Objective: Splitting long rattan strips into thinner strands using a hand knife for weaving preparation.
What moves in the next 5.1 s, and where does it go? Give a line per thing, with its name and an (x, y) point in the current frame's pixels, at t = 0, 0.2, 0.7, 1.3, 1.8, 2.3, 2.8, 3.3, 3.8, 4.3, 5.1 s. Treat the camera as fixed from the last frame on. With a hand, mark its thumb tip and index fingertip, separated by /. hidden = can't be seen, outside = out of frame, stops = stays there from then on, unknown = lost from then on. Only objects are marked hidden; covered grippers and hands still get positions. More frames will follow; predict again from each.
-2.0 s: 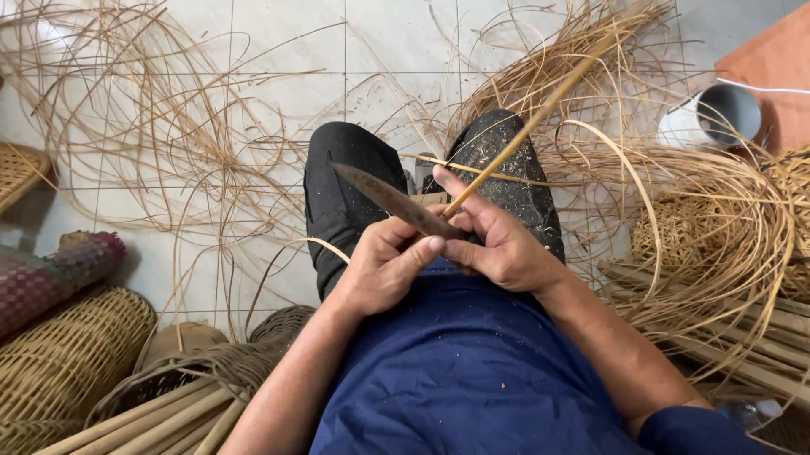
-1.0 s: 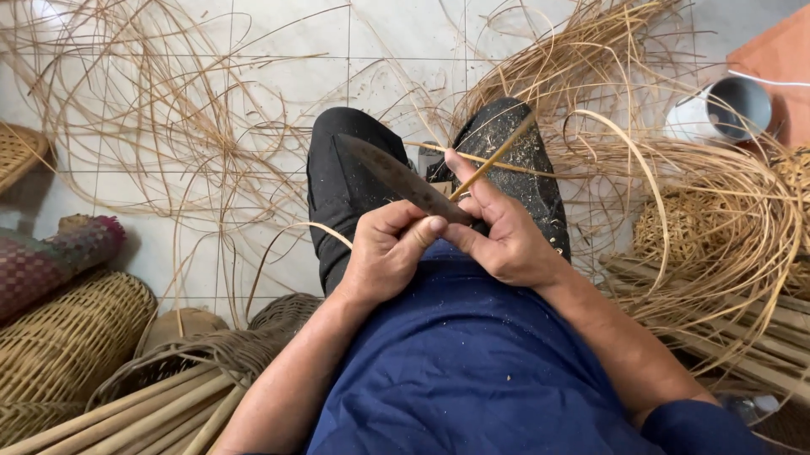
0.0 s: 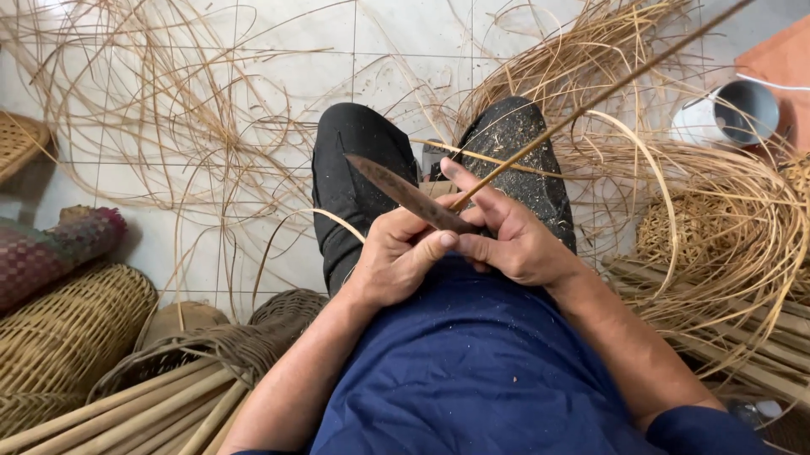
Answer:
knife with black handle: (433, 212) (434, 209) (435, 214) (435, 213) (548, 164) (585, 155) (524, 186) (524, 149) (436, 210) (555, 143) (541, 173)
long rattan strip: (466, 196) (466, 192) (467, 195) (466, 194) (458, 202) (456, 196) (448, 179) (466, 194) (462, 190) (460, 197) (470, 187)
left hand: (457, 235)/(469, 231) (456, 233)/(464, 233) (460, 238)/(469, 236) (460, 236)/(470, 235) (438, 224)/(454, 222) (434, 224)/(451, 238) (430, 211)/(446, 217) (438, 231)/(450, 217) (450, 231)/(459, 236) (433, 227)/(449, 223) (442, 218)/(454, 203)
right hand: (455, 244)/(447, 164) (455, 243)/(454, 159) (455, 248)/(450, 163) (458, 244)/(450, 163) (535, 171)/(516, 121) (580, 148)/(557, 100) (520, 200)/(494, 143) (516, 178)/(498, 129) (459, 240)/(443, 171) (537, 160)/(521, 113) (533, 184)/(508, 144)

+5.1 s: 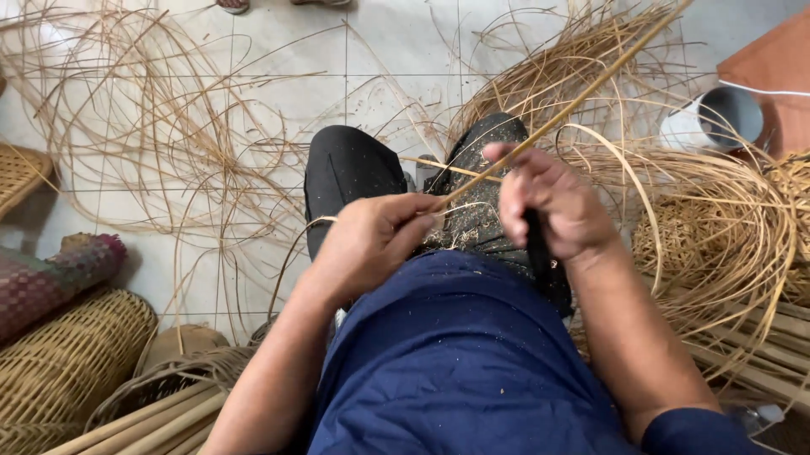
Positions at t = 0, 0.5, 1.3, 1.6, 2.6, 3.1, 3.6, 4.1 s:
knife with black handle: (525, 177) (545, 136) (603, 135) (697, 119) (471, 201) (484, 199) (435, 206) (484, 177)
long rattan strip: (456, 193) (450, 205) (412, 191) (375, 265) (475, 204) (473, 206) (461, 197) (458, 211)
left hand: (429, 224)/(440, 210) (428, 229)/(439, 221) (360, 196)/(375, 203) (248, 199)/(257, 203) (456, 225)/(461, 218) (449, 226)/(464, 225) (423, 213)/(434, 237) (437, 229)/(445, 223)
right hand: (517, 188)/(492, 150) (546, 162)/(522, 131) (600, 146)/(584, 137) (708, 110)/(689, 109) (502, 242)/(479, 181) (489, 232)/(476, 164) (455, 237)/(448, 178) (485, 215)/(481, 146)

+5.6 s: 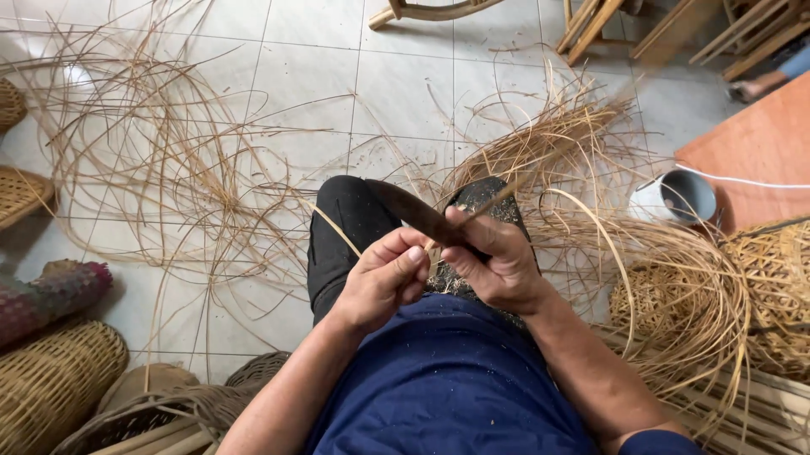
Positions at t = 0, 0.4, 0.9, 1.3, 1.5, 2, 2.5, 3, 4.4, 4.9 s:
knife with black handle: (437, 227) (437, 210) (459, 211) (619, 173) (564, 205) (490, 228) (499, 191) (435, 247) (502, 216) (461, 239)
long rattan strip: (463, 220) (424, 236) (422, 242) (201, 249) (255, 249) (349, 250) (439, 241) (447, 233) (443, 255) (444, 255)
left hand: (415, 250)/(430, 243) (433, 272)/(445, 230) (423, 265)/(442, 236) (133, 164)/(102, 140) (174, 47)/(147, 34) (433, 247)/(443, 198) (409, 259)/(420, 255) (420, 257)/(423, 249) (421, 283)/(434, 267) (426, 274)/(427, 276)
right hand: (452, 256)/(447, 211) (468, 229)/(434, 217) (482, 227)/(486, 153) (613, 192)/(613, 157) (560, 221)/(555, 195) (482, 257)/(479, 228) (484, 228)/(487, 216) (459, 275)/(443, 229) (492, 238)/(474, 190) (479, 245)/(462, 211)

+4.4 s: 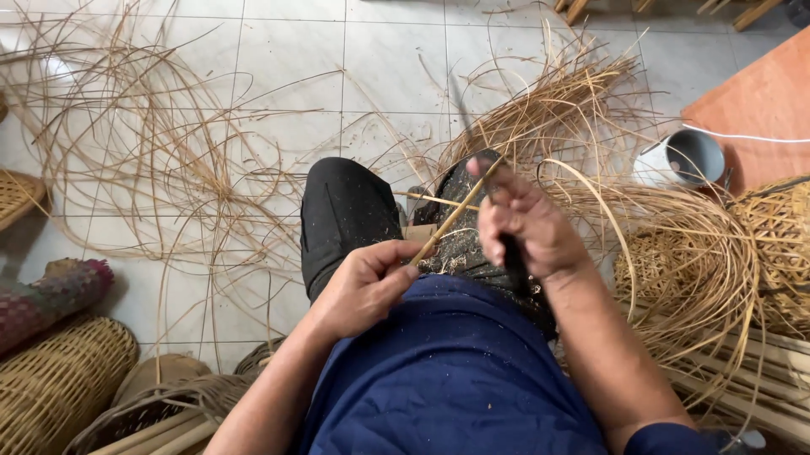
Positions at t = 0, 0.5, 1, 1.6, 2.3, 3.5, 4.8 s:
knife with black handle: (491, 196) (451, 222) (430, 243) (433, 248) (536, 188) (415, 239) (413, 235)
long rattan strip: (433, 240) (435, 240) (432, 219) (430, 227) (423, 239) (433, 218) (434, 215)
left hand: (412, 271)/(425, 254) (418, 261)/(419, 263) (415, 246)/(407, 248) (410, 259)/(411, 263) (398, 271)/(401, 274) (418, 252)/(426, 254) (433, 239)/(441, 249)
right hand: (482, 220)/(461, 170) (470, 227)/(450, 193) (444, 258)/(422, 217) (463, 267)/(437, 223) (523, 178)/(514, 143) (430, 257)/(411, 211) (432, 262)/(416, 196)

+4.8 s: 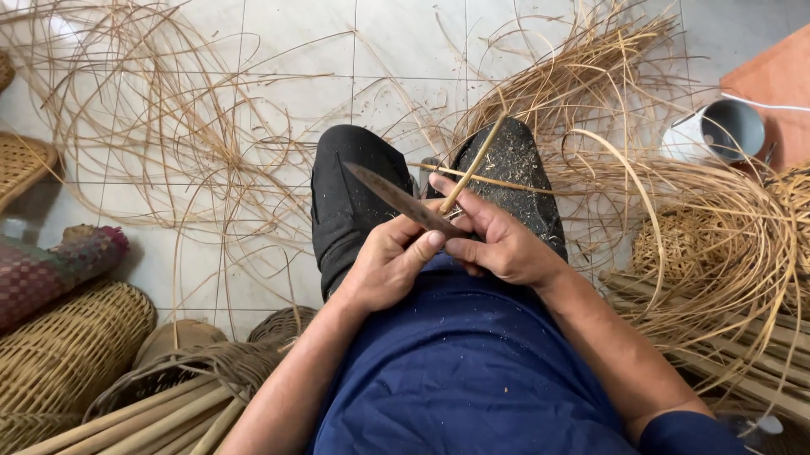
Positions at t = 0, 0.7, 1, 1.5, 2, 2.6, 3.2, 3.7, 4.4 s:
knife with black handle: (428, 219) (427, 218) (426, 215) (425, 218) (425, 207) (497, 176) (548, 140) (468, 180) (464, 192)
left hand: (450, 224)/(457, 234) (450, 228)/(464, 234) (446, 226)/(457, 233) (442, 227)/(450, 232) (434, 225)/(437, 234) (427, 222)/(436, 208) (429, 227)/(442, 221) (439, 226)/(445, 202) (440, 234)/(448, 199)
right hand: (446, 247)/(432, 178) (448, 247)/(432, 180) (445, 245)/(435, 177) (441, 244)/(428, 177) (443, 234)/(442, 165) (492, 197)/(475, 152) (528, 174)/(524, 133) (447, 211)/(458, 214) (452, 208)/(461, 207)

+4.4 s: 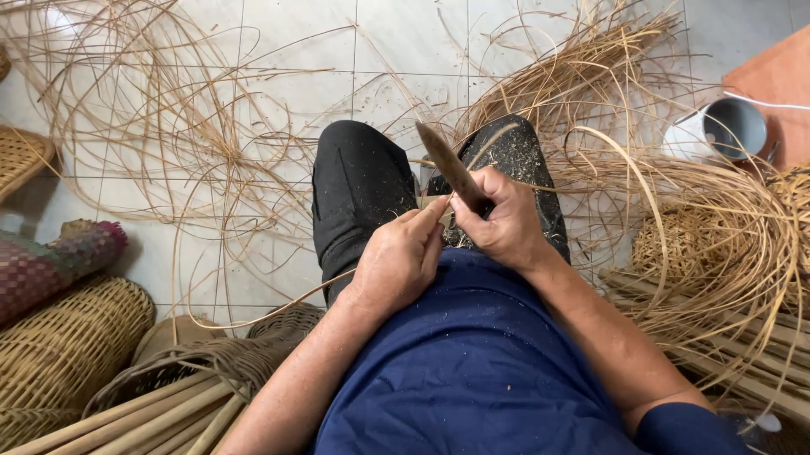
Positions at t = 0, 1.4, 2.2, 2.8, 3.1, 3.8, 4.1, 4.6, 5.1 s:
knife with black handle: (466, 187) (584, 146) (549, 129) (465, 184) (558, 130) (437, 212) (439, 203) (436, 204) (424, 199)
long rattan strip: (448, 200) (449, 201) (456, 198) (457, 199) (454, 204) (464, 192) (460, 185) (462, 182) (453, 183)
left hand: (442, 228)/(450, 194) (432, 221)/(445, 223) (433, 226)/(444, 225) (434, 227)/(443, 231) (432, 234)/(437, 240) (443, 219)/(441, 233) (444, 220)/(459, 225) (456, 217)/(469, 212) (453, 211)/(457, 224)
right hand: (454, 203)/(463, 201) (543, 145)/(539, 152) (544, 159)/(527, 105) (480, 221)/(452, 176) (542, 168)/(525, 114) (464, 236)/(442, 184) (462, 231)/(440, 184) (458, 231)/(445, 170) (448, 231)/(452, 158)

